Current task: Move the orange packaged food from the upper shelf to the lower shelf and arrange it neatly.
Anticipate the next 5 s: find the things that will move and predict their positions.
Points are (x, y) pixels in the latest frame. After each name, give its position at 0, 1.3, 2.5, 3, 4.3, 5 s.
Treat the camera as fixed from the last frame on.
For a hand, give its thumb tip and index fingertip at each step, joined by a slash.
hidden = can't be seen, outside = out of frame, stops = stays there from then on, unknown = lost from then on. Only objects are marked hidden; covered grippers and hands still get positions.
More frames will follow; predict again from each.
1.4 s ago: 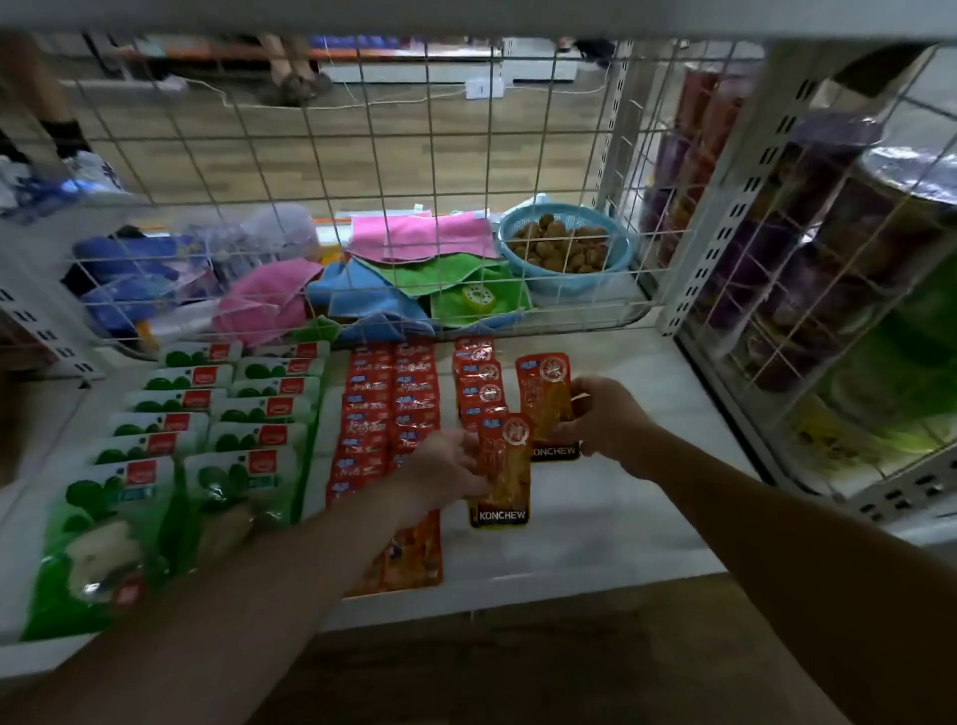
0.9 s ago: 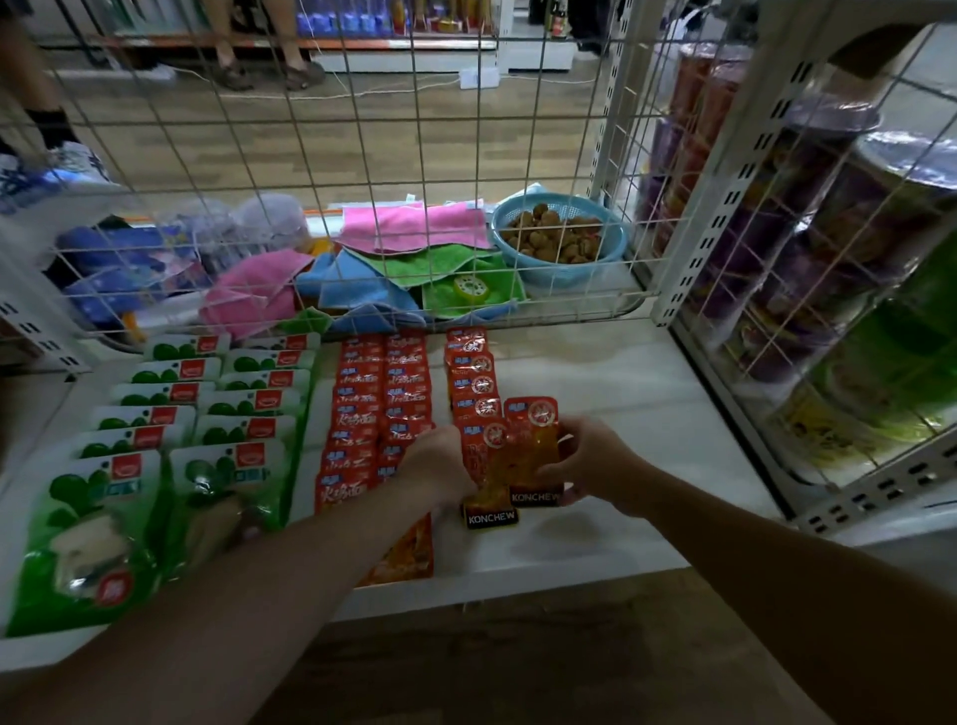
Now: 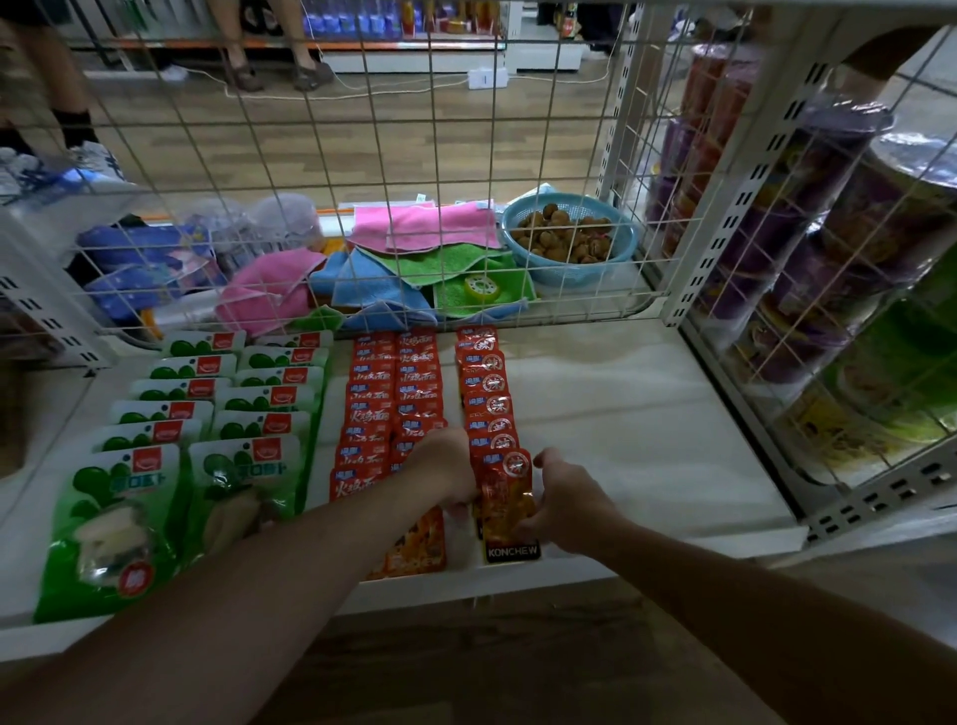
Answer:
left hand: (469, 500)/(466, 458) (414, 407)/(396, 361) unknown
right hand: (510, 522)/(527, 469) (455, 425)/(481, 361) unknown

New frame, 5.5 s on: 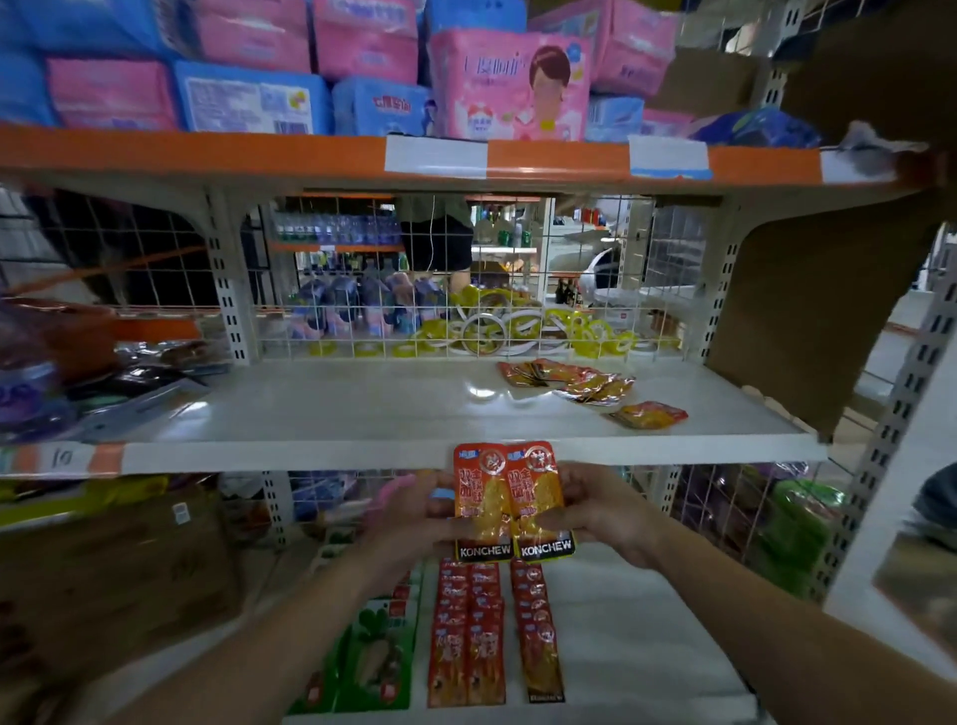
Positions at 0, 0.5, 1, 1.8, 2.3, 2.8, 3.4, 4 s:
orange KONCHEW snack packet: (483, 502) (489, 579) (528, 566) (560, 573) (563, 569) (553, 552) (554, 548) (547, 537)
orange KONCHEW snack packet: (538, 499) (532, 568) (554, 549) (594, 574) (601, 576) (603, 585) (581, 578) (556, 566)
left hand: (479, 534)/(472, 492) (492, 602)/(481, 568) (530, 587)/(525, 567) (552, 569)/(564, 559) (575, 589)/(574, 586) (569, 571)/(566, 560) (566, 571)/(564, 556) (522, 568)/(519, 547)
right hand: (541, 529)/(532, 497) (529, 590)/(524, 568) (556, 569)/(554, 553) (591, 584)/(600, 566) (599, 585)/(607, 567) (600, 594)/(608, 579) (579, 589)/(591, 568) (555, 572)/(560, 553)

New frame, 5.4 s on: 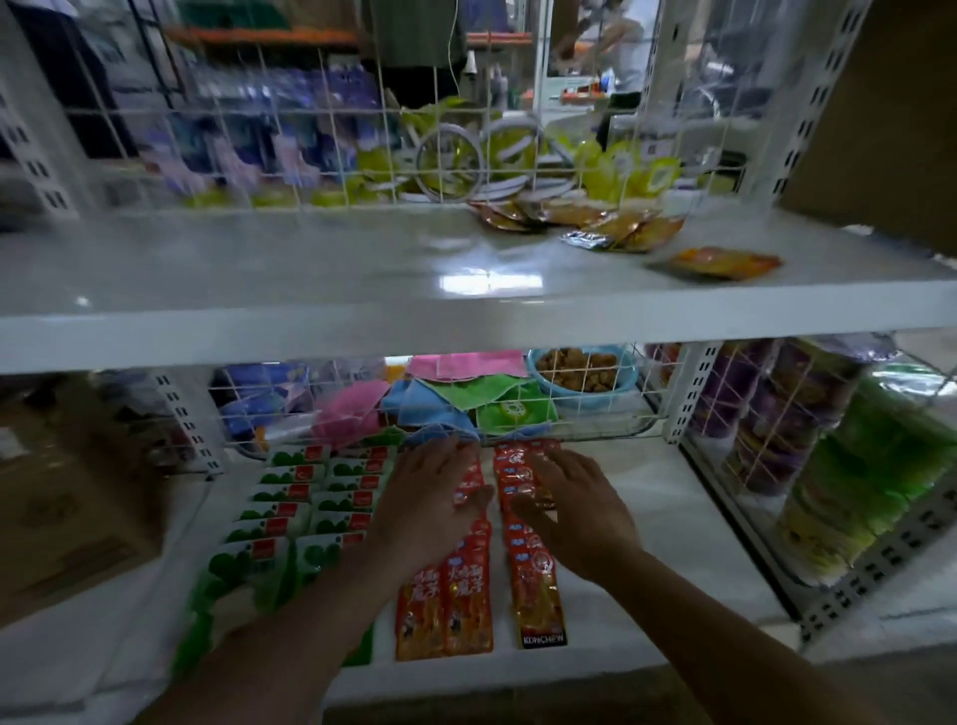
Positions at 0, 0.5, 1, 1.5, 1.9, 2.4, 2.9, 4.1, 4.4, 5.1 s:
orange KONCHEW snack packet: (721, 265) (721, 265) (721, 265) (721, 265) (733, 251) (659, 253) (562, 187) (434, 187) (406, 252) (441, 498)
orange KONCHEW snack packet: (631, 232) (631, 232) (631, 232) (631, 232) (631, 232) (631, 232) (639, 236) (548, 219) (537, 257) (527, 489)
left hand: (490, 483)/(478, 437) (453, 502)/(438, 424) (484, 372)/(452, 257) (641, 286)/(607, 233) (771, 221)/(674, 253) (645, 287)/(604, 243) (549, 234)/(557, 201) (439, 246)/(432, 197) (410, 319)/(400, 267) (449, 544)/(439, 476)
right hand: (515, 496)/(528, 448) (487, 508)/(509, 425) (547, 364)/(576, 258) (695, 247)/(709, 205) (770, 218)/(767, 197) (721, 195)/(722, 206) (628, 234)/(676, 234) (548, 252)/(600, 210) (536, 293)/(593, 244) (516, 530)/(518, 501)

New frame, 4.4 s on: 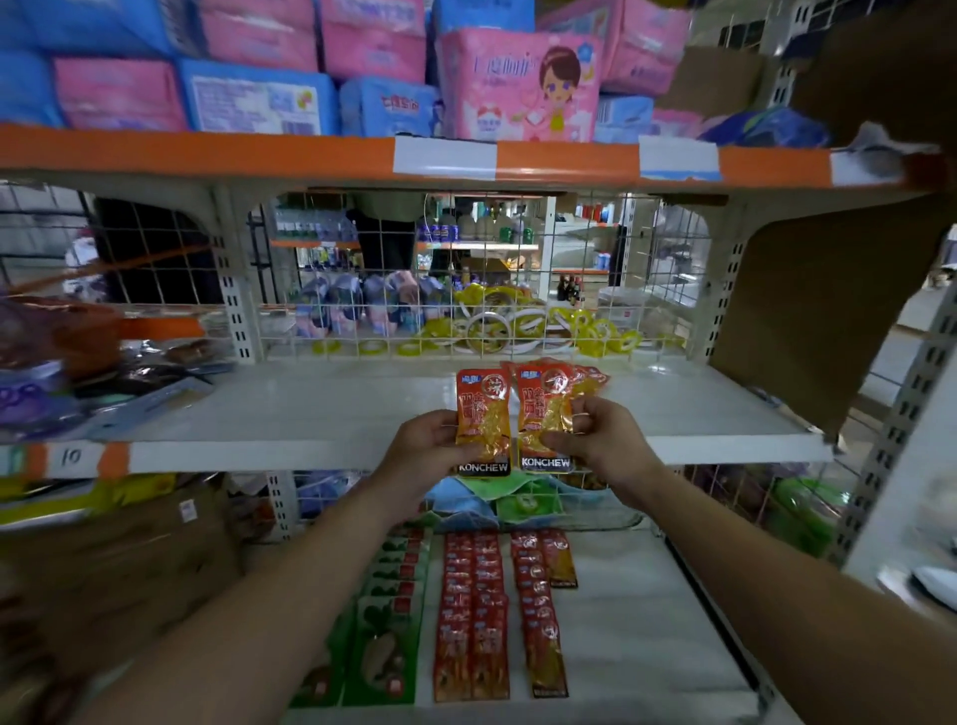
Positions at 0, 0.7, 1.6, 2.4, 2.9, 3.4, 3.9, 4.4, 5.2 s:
orange KONCHEW snack packet: (483, 423) (488, 555) (514, 550) (571, 578) (570, 577) (569, 578) (561, 558) (561, 558) hidden
orange KONCHEW snack packet: (544, 419) (538, 554) (543, 545) (608, 578) (616, 581) (614, 585) (574, 594) (566, 593) (565, 585)
left hand: (482, 454)/(477, 427) (492, 584)/(485, 543) (515, 575)/(514, 551) (557, 591)/(578, 549) (563, 581)/(564, 543) (558, 581)/(562, 549) (540, 566)/(541, 536) (518, 554)/(515, 537) (529, 573)/(517, 548)
right hand: (544, 444)/(570, 424) (532, 576)/(533, 558) (542, 566)/(543, 549) (608, 590)/(613, 577) (616, 593)/(621, 579) (613, 598)/(619, 583) (569, 599)/(580, 590) (568, 600)/(572, 587) (548, 580)/(561, 564)

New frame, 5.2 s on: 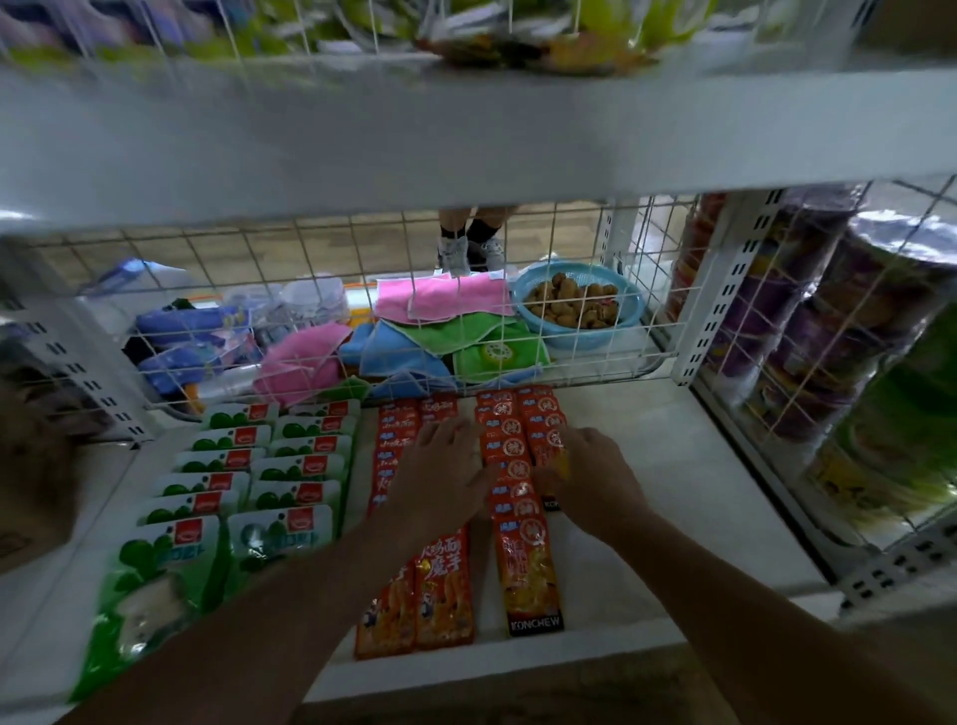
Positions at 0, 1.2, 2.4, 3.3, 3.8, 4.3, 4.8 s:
orange KONCHEW snack packet: hidden (530, 53) (530, 53) (552, 41) (567, 59) outside outside
left hand: (497, 458)/(478, 421) (143, 372)/(162, 157) outside/(599, 23) (369, 8)/outside (386, 18)/outside outside outside
right hand: (530, 464)/(549, 437) (380, 324)/(539, 133) outside (507, 4)/(533, 56) (573, 70)/(592, 50) outside outside

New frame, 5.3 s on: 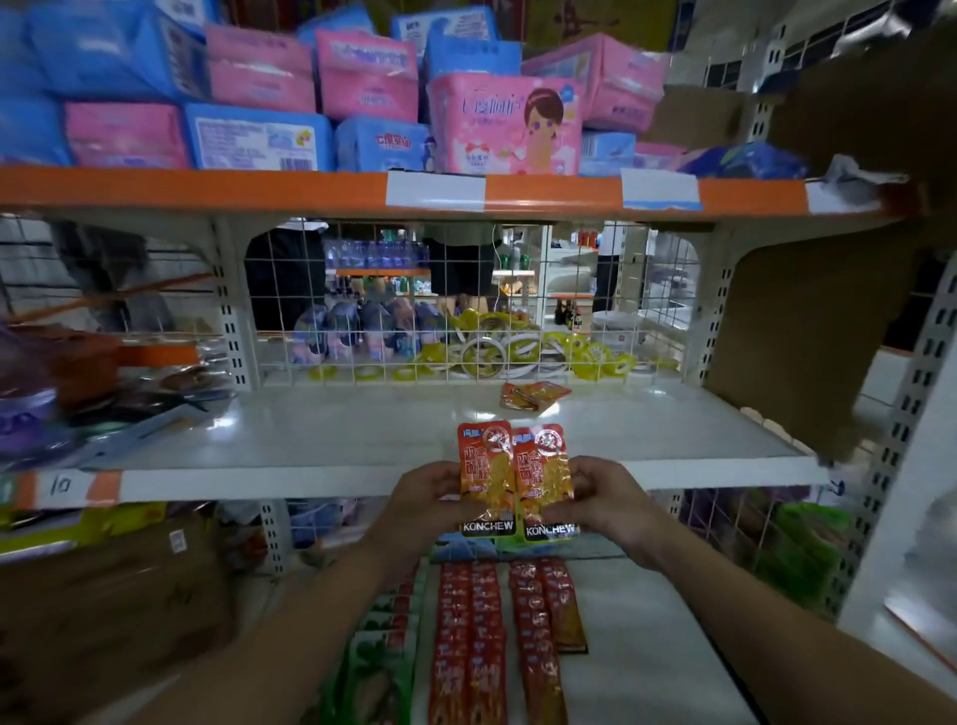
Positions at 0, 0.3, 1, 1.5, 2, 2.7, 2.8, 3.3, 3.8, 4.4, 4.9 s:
orange KONCHEW snack packet: (486, 478) (473, 547) (488, 581) (515, 599) (571, 609) (578, 617) (578, 619) (565, 597) (565, 597) (565, 597) hidden
orange KONCHEW snack packet: (544, 481) (530, 529) (526, 584) (550, 585) (600, 601) (612, 613) (608, 614) (585, 633) (575, 641) (573, 654) (573, 654)
left hand: (488, 507)/(485, 481) (476, 574)/(473, 543) (498, 617)/(483, 568) (513, 631)/(497, 577) (569, 645)/(570, 596) (577, 647)/(568, 598) (576, 647)/(567, 599) (556, 624)/(543, 586) (539, 619)/(527, 583) (543, 625)/(530, 592) (501, 600)/(495, 567)
right hand: (544, 520)/(550, 491) (533, 565)/(529, 533) (529, 616)/(521, 585) (550, 610)/(552, 591) (599, 623)/(607, 608) (611, 638)/(618, 621) (607, 640)/(613, 624) (578, 659)/(588, 641) (568, 664)/(582, 645) (559, 619)/(572, 599) (519, 602)/(530, 564)

